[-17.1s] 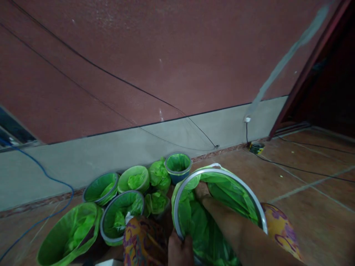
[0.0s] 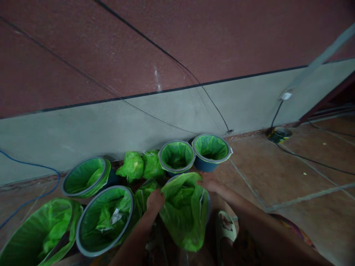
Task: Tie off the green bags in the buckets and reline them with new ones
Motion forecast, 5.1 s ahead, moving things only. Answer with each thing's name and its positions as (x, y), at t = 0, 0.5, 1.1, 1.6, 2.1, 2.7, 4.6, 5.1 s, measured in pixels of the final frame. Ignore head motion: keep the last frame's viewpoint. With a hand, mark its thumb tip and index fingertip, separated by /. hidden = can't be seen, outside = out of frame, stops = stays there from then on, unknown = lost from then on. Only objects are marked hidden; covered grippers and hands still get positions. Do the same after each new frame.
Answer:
green drawstring trash bag: (185, 209) (185, 208) (185, 206) (183, 201) (183, 202) (185, 203) (188, 207) (191, 208)

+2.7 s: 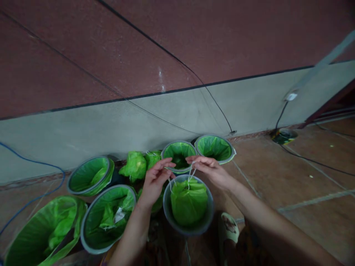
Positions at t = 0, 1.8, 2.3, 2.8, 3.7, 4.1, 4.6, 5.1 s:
green drawstring trash bag: (189, 202) (192, 207) (194, 207) (197, 208) (191, 205) (193, 203) (194, 206) (192, 202)
right hand: (194, 165)/(191, 167) (184, 172)/(186, 182) (191, 164)/(191, 173) (194, 160)/(189, 164) (197, 190)/(199, 196) (192, 179)/(186, 181) (188, 186)/(185, 187) (201, 176)/(198, 179)

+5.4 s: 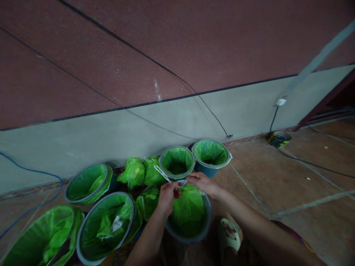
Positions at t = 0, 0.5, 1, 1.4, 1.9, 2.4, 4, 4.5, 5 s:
green drawstring trash bag: (187, 208) (191, 211) (188, 210) (189, 212) (191, 212) (190, 212) (183, 221) (169, 208) hidden
left hand: (178, 182)/(178, 188) (190, 189)/(191, 192) (183, 186)/(182, 186) (182, 188)/(184, 186) (184, 186)/(184, 181) (184, 188)/(185, 186) (180, 186)/(181, 184) (144, 180)/(141, 175) (93, 185)/(95, 183)
right hand: (186, 178)/(187, 185) (183, 177)/(185, 187) (184, 181)/(189, 191) (187, 192)/(190, 195) (183, 189)/(185, 194) (185, 188)/(186, 194) (186, 216)/(175, 181) (175, 189)/(171, 191) unknown

